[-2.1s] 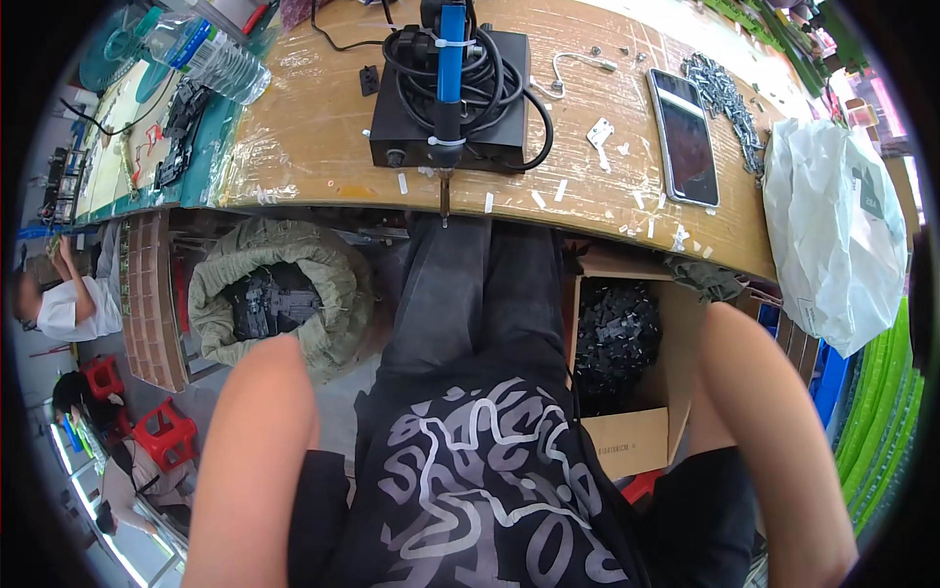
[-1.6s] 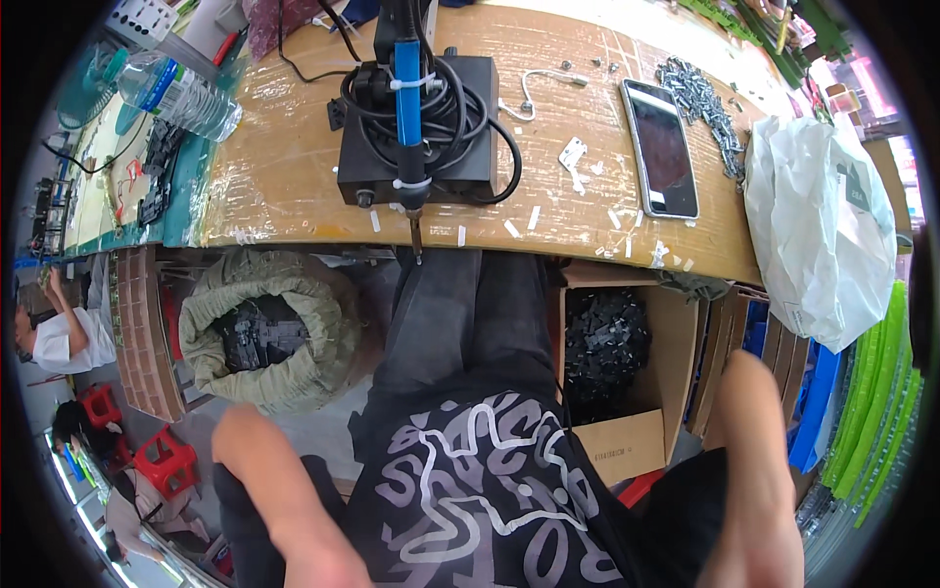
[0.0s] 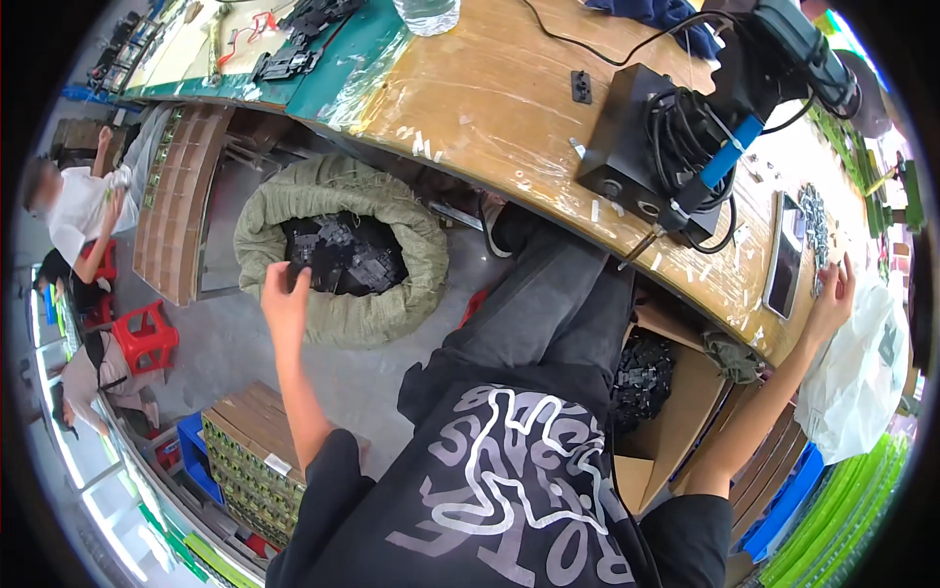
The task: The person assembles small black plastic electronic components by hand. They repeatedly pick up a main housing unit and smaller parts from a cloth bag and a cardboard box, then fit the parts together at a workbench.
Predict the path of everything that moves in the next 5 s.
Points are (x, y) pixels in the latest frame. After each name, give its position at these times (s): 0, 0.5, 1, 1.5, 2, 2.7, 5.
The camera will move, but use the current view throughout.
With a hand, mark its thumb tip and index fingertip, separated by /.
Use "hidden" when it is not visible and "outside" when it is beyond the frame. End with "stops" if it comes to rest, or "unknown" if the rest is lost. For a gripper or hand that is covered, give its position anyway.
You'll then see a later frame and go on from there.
black plastic housing: (295, 275) (521, 328) (597, 352) (583, 389) (601, 408) (609, 402) (554, 342)
small metal pin: hidden hidden (635, 360) (633, 365) (623, 356) (630, 372) (576, 285)
left hand: (304, 270)/(295, 268) (510, 316)/(498, 292) (595, 358)/(596, 352) (598, 365)/(615, 389) (590, 436)/(591, 429) (577, 443)/(573, 441) (561, 302)/(562, 291)
right hand: (834, 267)/(841, 258) (739, 331)/(750, 318) (635, 366)/(646, 357) (639, 371)/(646, 365) (631, 360)/(637, 354) (637, 374)/(641, 370) outside

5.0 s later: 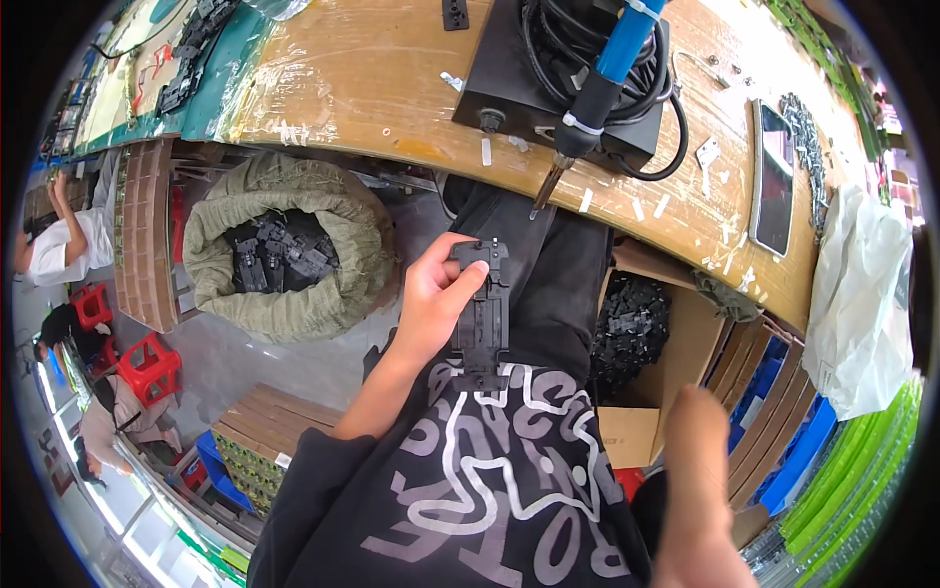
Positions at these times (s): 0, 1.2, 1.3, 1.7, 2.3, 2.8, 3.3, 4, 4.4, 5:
black plastic housing: (480, 313) (503, 295) (504, 295) (507, 297) (507, 298) (499, 293) (504, 290) stops
small metal pin: (495, 243) (516, 214) (516, 214) (518, 214) (518, 213) (510, 212) (515, 204) stops
left hand: (480, 266)/(480, 253) (505, 244)/(501, 228) (505, 243)/(501, 226) (506, 243)/(502, 229) (510, 244)/(504, 230) (502, 241)/(496, 227) (505, 236)/(501, 217) stops
right hand: outside (517, 329)/(512, 304) (517, 329)/(513, 303) (520, 329)/(515, 302) (523, 330)/(513, 302) (516, 322)/(507, 297) (520, 321)/(510, 296) (523, 320)/(510, 294) (527, 318)/(512, 291) (532, 316)/(514, 288)

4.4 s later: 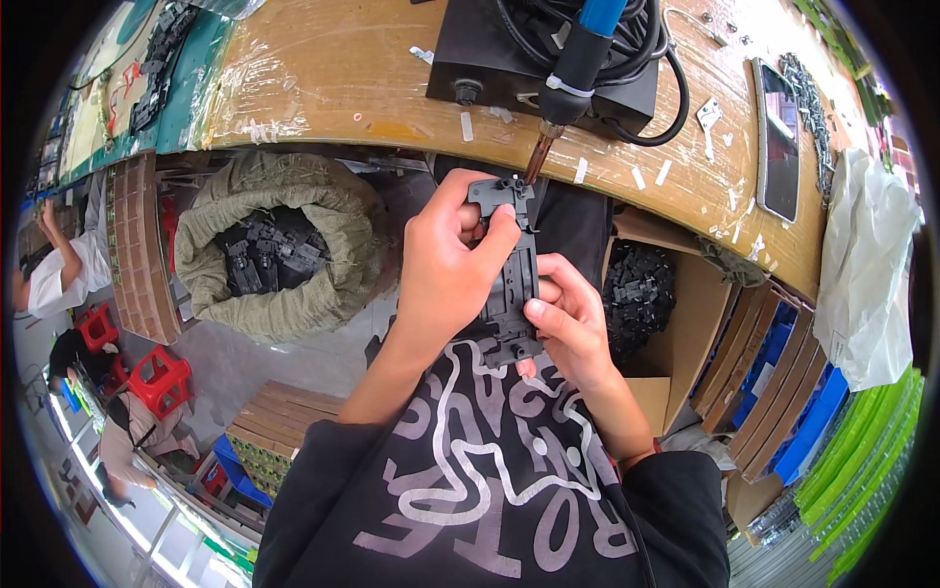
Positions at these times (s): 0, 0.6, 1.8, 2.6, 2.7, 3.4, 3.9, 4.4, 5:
black plastic housing: (510, 272) (515, 272) (511, 279) (506, 290) (505, 290) hidden hidden hidden hidden
black plastic housing: hidden hidden hidden hidden hidden hidden (241, 256) (199, 285) (426, 286)
left hand: (508, 212)/(500, 191) (513, 212)/(505, 189) (510, 221)/(502, 205) (504, 236)/(516, 219) (504, 243)/(511, 228) (240, 257)/(224, 255) (250, 254)/(230, 257) (186, 268)/(190, 268) (453, 291)/(434, 261)
right hand: (533, 302)/(515, 273) (538, 301)/(517, 269) (532, 314)/(520, 282) (527, 320)/(516, 291) (526, 317)/(516, 292) (660, 328)/(654, 328) (826, 232)/(834, 225) (798, 119)/(804, 118) (811, 159)/(813, 152)

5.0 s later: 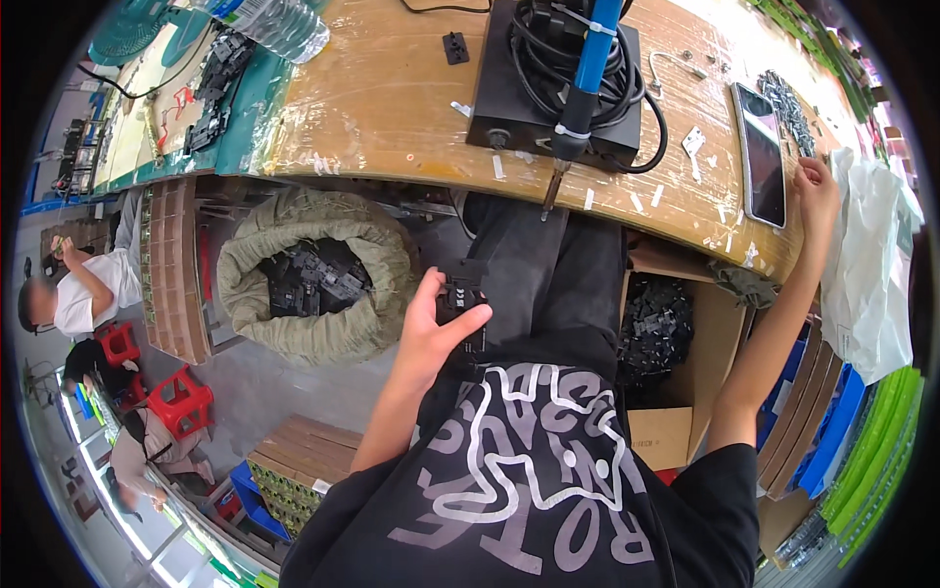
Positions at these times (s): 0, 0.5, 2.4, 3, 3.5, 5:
black plastic housing: (463, 304) (564, 316) (523, 311) (529, 295) stops
small metal pin: hidden (637, 275) (553, 253) (539, 217) (538, 219) (534, 212)
left hand: (486, 308)/(470, 284) (576, 334)/(564, 306) (530, 284)/(538, 267) (530, 254)/(530, 238) stops
right hand: (798, 167)/(799, 161) (640, 281)/(646, 266) (563, 282)/(567, 248) (547, 332)/(545, 292) (547, 333)/(545, 291) (552, 322)/(545, 278)

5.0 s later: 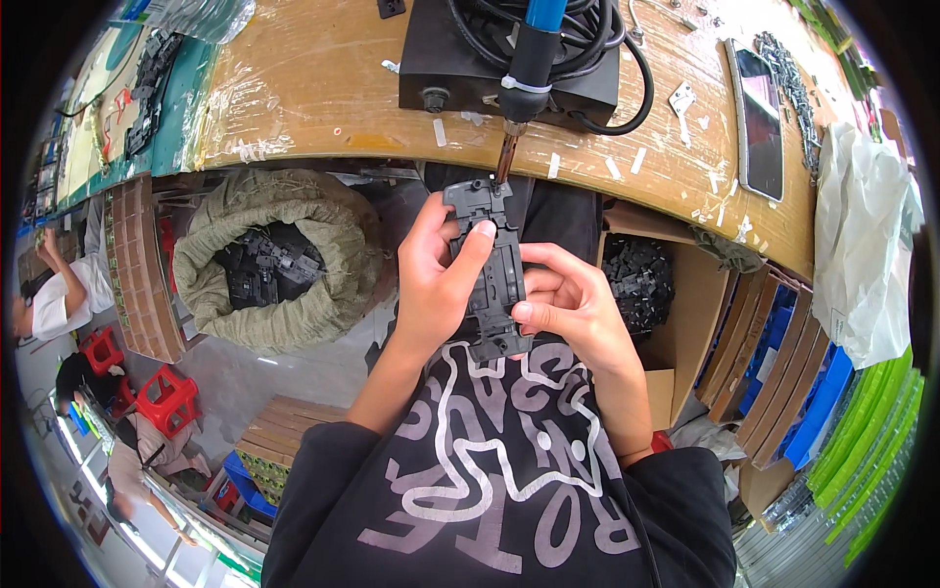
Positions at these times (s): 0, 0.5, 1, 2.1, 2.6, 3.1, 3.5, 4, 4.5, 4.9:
black plastic housing: (491, 272) (491, 273) (491, 273) (512, 274) hidden hidden hidden hidden hidden hidden
black plastic housing: hidden hidden hidden hidden hidden (257, 262) (234, 281) (314, 309) (497, 314) (503, 331)
small metal pin: hidden hidden hidden hidden hidden hidden (805, 135) (809, 213) (583, 310) (537, 327)
left hand: (487, 226)/(485, 207) (487, 226)/(485, 207) (488, 225)/(486, 204) (483, 246)/(490, 225) (268, 265)/(241, 257) (275, 266)/(249, 267) (235, 275)/(218, 289) (277, 270)/(266, 255) (510, 333)/(489, 279) (542, 348)/(534, 284)
right hand: (516, 310)/(508, 256) (517, 311)/(506, 259) (517, 309)/(506, 254) (542, 303)/(525, 261) (687, 296)/(676, 292) (800, 171)/(810, 159) (787, 118)/(791, 118) (799, 218)/(812, 210) (578, 318)/(600, 304) (541, 339)/(558, 321)

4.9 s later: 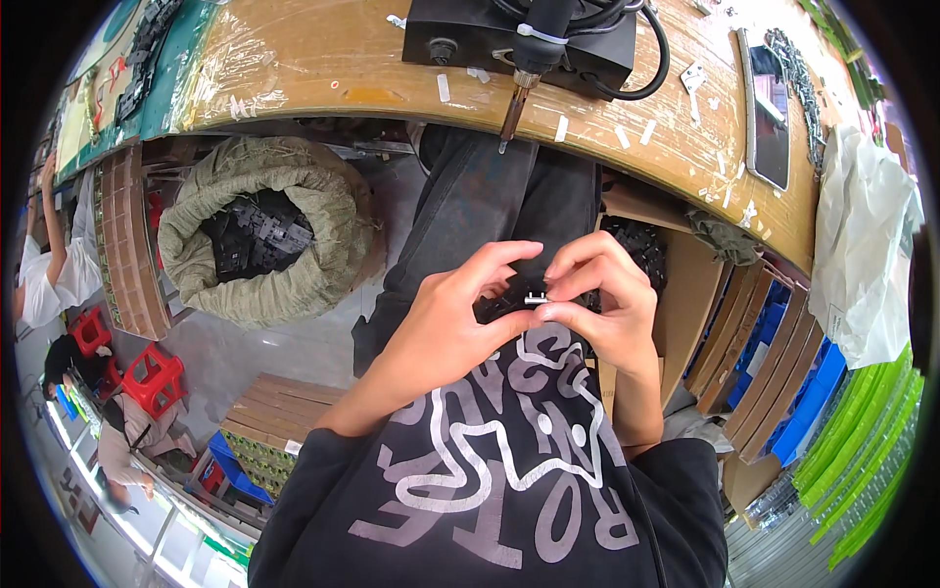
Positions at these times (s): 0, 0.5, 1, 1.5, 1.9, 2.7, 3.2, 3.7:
black plastic housing: (499, 301) (520, 295) (524, 297) (469, 309) (441, 314) (478, 250) (487, 244) (486, 239)
small metal pin: (536, 298) (526, 297) (514, 288) (506, 282) hidden hidden hidden hidden
left hand: (540, 322)/(534, 254) (528, 320)/(541, 251) (519, 315)/(535, 248) (491, 264)/(505, 269) (474, 274)/(494, 287) (471, 192)/(468, 184) (481, 183)/(477, 172) (480, 178)/(478, 167)
right hand: (540, 312)/(559, 293) (535, 301)/(548, 292) (528, 291)/(536, 276) (515, 283)/(519, 274) (498, 277)/(496, 270) (506, 264)/(502, 256) (516, 260)/(514, 252) (517, 255)/(515, 246)

